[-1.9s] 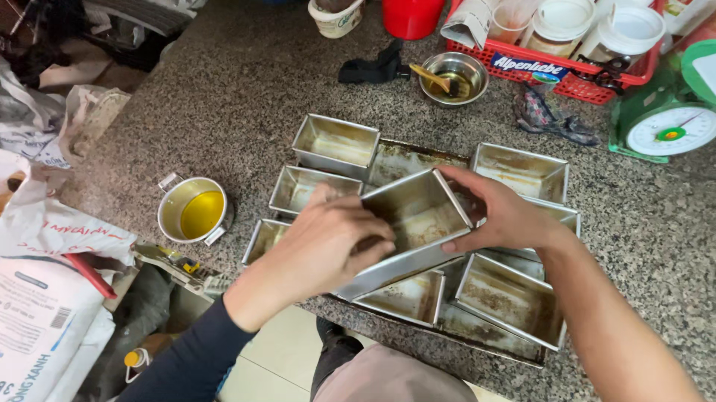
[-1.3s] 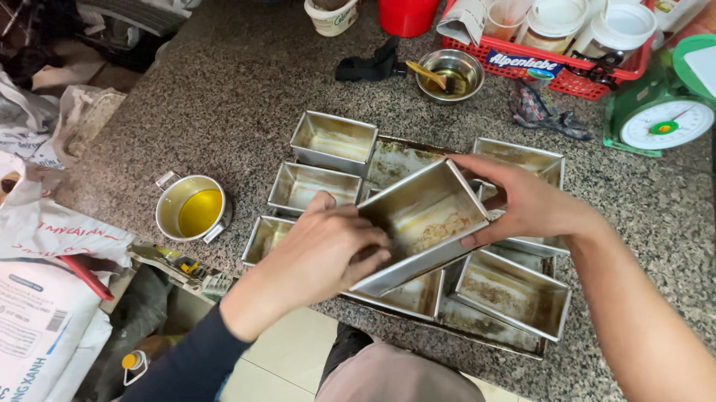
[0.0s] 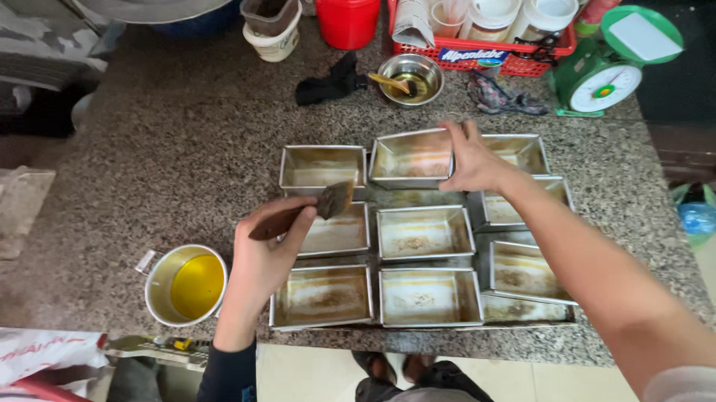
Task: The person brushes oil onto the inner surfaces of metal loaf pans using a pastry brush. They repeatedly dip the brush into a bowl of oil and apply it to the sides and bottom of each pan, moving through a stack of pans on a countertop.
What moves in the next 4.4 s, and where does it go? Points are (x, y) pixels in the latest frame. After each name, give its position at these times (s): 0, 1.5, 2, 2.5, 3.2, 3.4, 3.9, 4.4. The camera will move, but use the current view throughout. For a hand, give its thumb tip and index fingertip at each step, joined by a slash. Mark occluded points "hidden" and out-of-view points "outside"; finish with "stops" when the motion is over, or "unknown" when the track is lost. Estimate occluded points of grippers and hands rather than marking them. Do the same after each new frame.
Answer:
wooden-handled pastry brush: (304, 212) (411, 326) (142, 353) (170, 275) (161, 293) (166, 286) (325, 245) (353, 223)
metal loaf pan: (533, 274) (544, 255) (347, 223) (282, 213) (289, 199) (296, 205) (305, 221) (324, 205)
left hand: (310, 215)/(310, 204) (423, 326)/(404, 297) (146, 340)/(145, 337) (180, 266)/(174, 274) (171, 286)/(166, 280) (170, 277)/(173, 270) (333, 226)/(328, 221) (361, 206)/(357, 206)
right hand: (443, 188)/(441, 122) (577, 290)/(591, 201) (389, 254)/(388, 172) (308, 239)/(328, 169) (321, 232)/(338, 156) (334, 241)/(344, 163) (344, 267)/(365, 182) (361, 251)/(393, 170)

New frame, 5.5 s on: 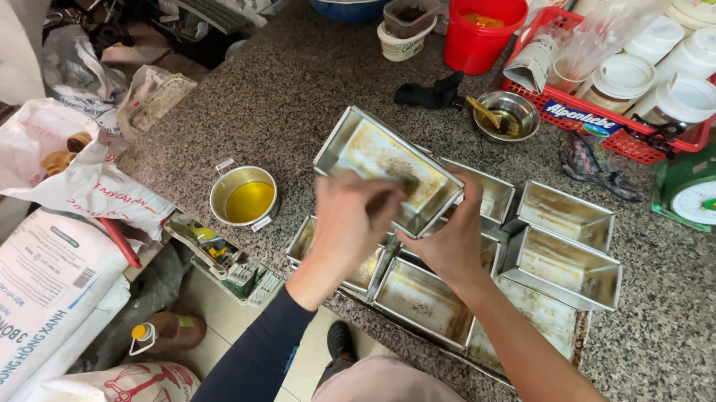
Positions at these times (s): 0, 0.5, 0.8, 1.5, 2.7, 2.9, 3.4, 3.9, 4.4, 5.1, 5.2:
wooden-handled pastry brush: (387, 194) (371, 188) (375, 188) (390, 178) (385, 203) (349, 176) (385, 189) (386, 213) (369, 190) (366, 184) (393, 198)
metal loaf pan: (387, 172) (385, 171) (386, 170) (393, 174) (391, 178) (397, 185) (400, 201) (408, 205) (408, 203) (413, 194) (396, 194)
left hand: (399, 198)/(399, 191) (379, 184)/(380, 179) (389, 180)/(389, 174) (382, 194)/(394, 176) (405, 188)/(410, 182) (374, 167)/(372, 164) (394, 190)/(388, 190) (379, 220)/(390, 209) (384, 186)/(380, 185) (380, 182)/(374, 182) (397, 193)/(393, 193)
right hand: (396, 227)/(458, 172) (393, 228)/(453, 175) (393, 230)/(456, 173) (398, 231)/(461, 178) (395, 236)/(466, 179) (399, 243)/(464, 177) (415, 250)/(452, 166) (434, 258)/(459, 168) (427, 255)/(464, 163) (431, 248)/(462, 162) (420, 249)/(453, 167)

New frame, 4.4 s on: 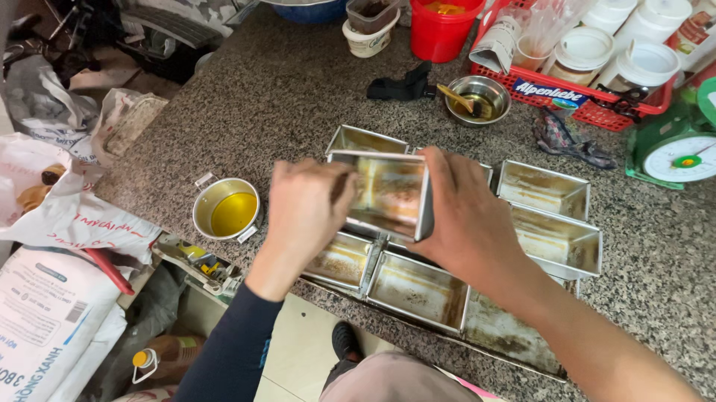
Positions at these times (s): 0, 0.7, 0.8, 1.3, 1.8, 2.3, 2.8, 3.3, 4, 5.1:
wooden-handled pastry brush: (341, 186) (337, 181) (365, 192) (361, 200) (373, 197) (364, 168) (512, 238) (529, 204) (513, 250) (517, 213)
metal loaf pan: (379, 194) (382, 185) (366, 186) (382, 176) (386, 184) (426, 156) (499, 106) (503, 102) (498, 112) (483, 115)
left hand: (355, 181)/(352, 180) (349, 177)/(344, 178) (367, 186)/(365, 187) (350, 197)/(357, 197) (374, 197)/(375, 190) (379, 157)/(374, 151) (504, 243)/(528, 213) (507, 236)/(560, 186) (493, 259)/(518, 229) (518, 228)/(533, 200)
right hand: (404, 243)/(426, 150) (407, 236)/(424, 148) (397, 238)/(415, 154) (416, 238)/(421, 155) (422, 236)/(428, 161) (442, 208)/(483, 139) (545, 195)/(497, 168) (488, 192)/(503, 166) (463, 171)/(579, 178) (503, 169)/(565, 166)

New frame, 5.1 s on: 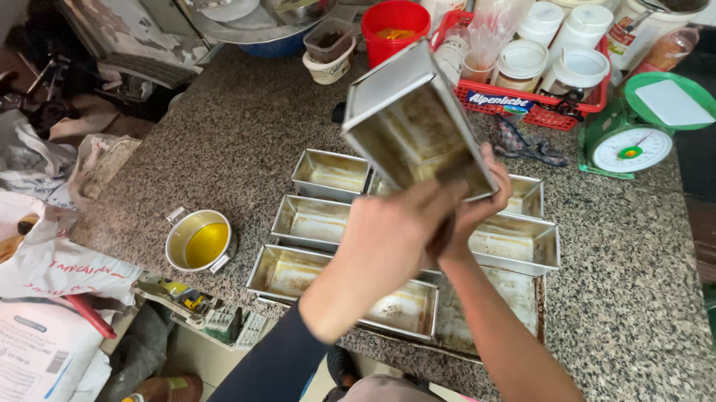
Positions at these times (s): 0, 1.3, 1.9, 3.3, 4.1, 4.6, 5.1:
wooden-handled pastry brush: (446, 212) (191, 242) (170, 255) (330, 233) (335, 233) (334, 234) (335, 212)
metal loaf pan: (418, 126) (283, 195) (272, 183) (318, 183) (368, 169) stops
left hand: (449, 225)/(457, 198) (198, 240)/(195, 243) (176, 241)/(176, 233) (326, 238)/(339, 220) (326, 240)/(349, 217) (317, 242)/(329, 226) (326, 211)/(329, 197)
right hand: (444, 174)/(496, 165) (300, 233)/(333, 173) (293, 220)/(322, 160) (368, 221)/(367, 174) (408, 210)/(418, 161) (414, 208)/(421, 164) (410, 212)/(420, 166)

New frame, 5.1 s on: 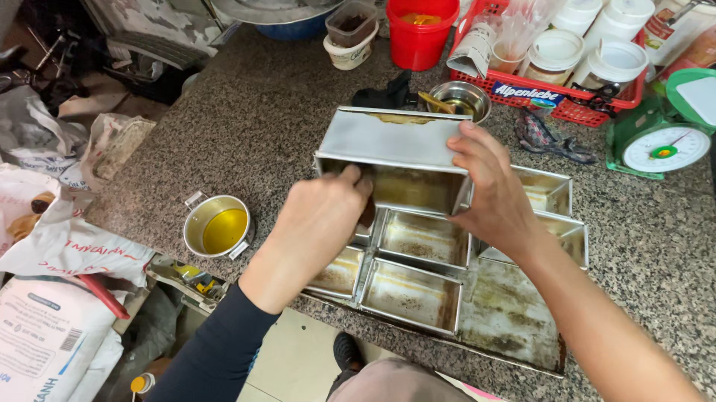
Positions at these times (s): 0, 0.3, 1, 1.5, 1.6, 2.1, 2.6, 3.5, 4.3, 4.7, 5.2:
wooden-handled pastry brush: (366, 204) (401, 223) (384, 215) (352, 197) (378, 222) (352, 204) (340, 205) (361, 208) (353, 252) (239, 219) (205, 228)
metal loaf pan: (395, 160) (389, 161) (386, 152) (390, 150) (387, 153) (393, 149) (395, 147) (369, 159) (332, 173) (312, 150) (307, 191)
left hand: (356, 203)/(360, 188) (391, 238)/(412, 213) (368, 222)/(394, 198) (344, 204)/(355, 173) (374, 235)/(390, 209) (344, 213)/(356, 187) (337, 208)/(350, 190) (349, 212)/(376, 190) (343, 257)/(366, 233) (241, 235)/(244, 218) (212, 223)/(208, 230)
right hand: (438, 207)/(457, 160) (422, 206)/(452, 155) (416, 200)/(444, 160) (422, 197)/(445, 159) (423, 199)/(442, 161) (420, 193)/(444, 158) (428, 189)/(454, 153) (406, 206)/(433, 161) (371, 211)/(381, 164) (339, 196)/(351, 134) (321, 211)/(347, 165)

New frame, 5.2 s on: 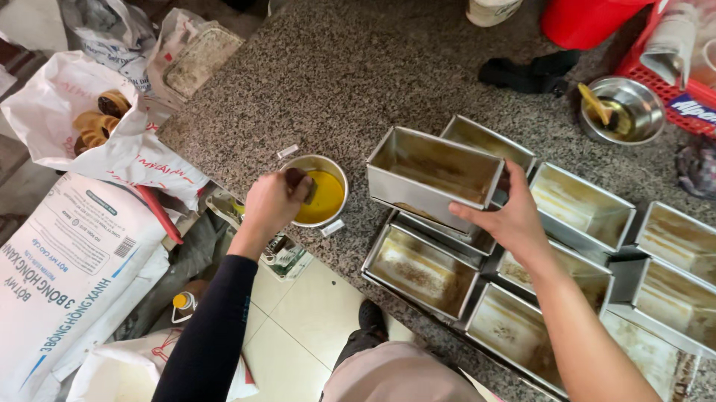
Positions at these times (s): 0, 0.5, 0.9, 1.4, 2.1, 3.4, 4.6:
wooden-handled pastry brush: (299, 184) (294, 164) (299, 190) (432, 268) (494, 341) (463, 362) (476, 380)
metal loaf pan: (434, 178) (439, 176) (430, 191) (421, 297) (465, 319) (463, 306) (488, 302)
left hand: (309, 181)/(300, 185) (297, 165)/(296, 158) (306, 193)/(305, 178) (458, 281)/(451, 262) (526, 350)/(518, 334) (490, 376)/(479, 351) (499, 395)/(489, 373)
right hand: (452, 209)/(489, 157) (453, 207)/(497, 161) (457, 228)/(496, 160) (480, 312)/(448, 224) (532, 338)/(489, 240) (516, 331)/(485, 228) (554, 332)/(509, 219)

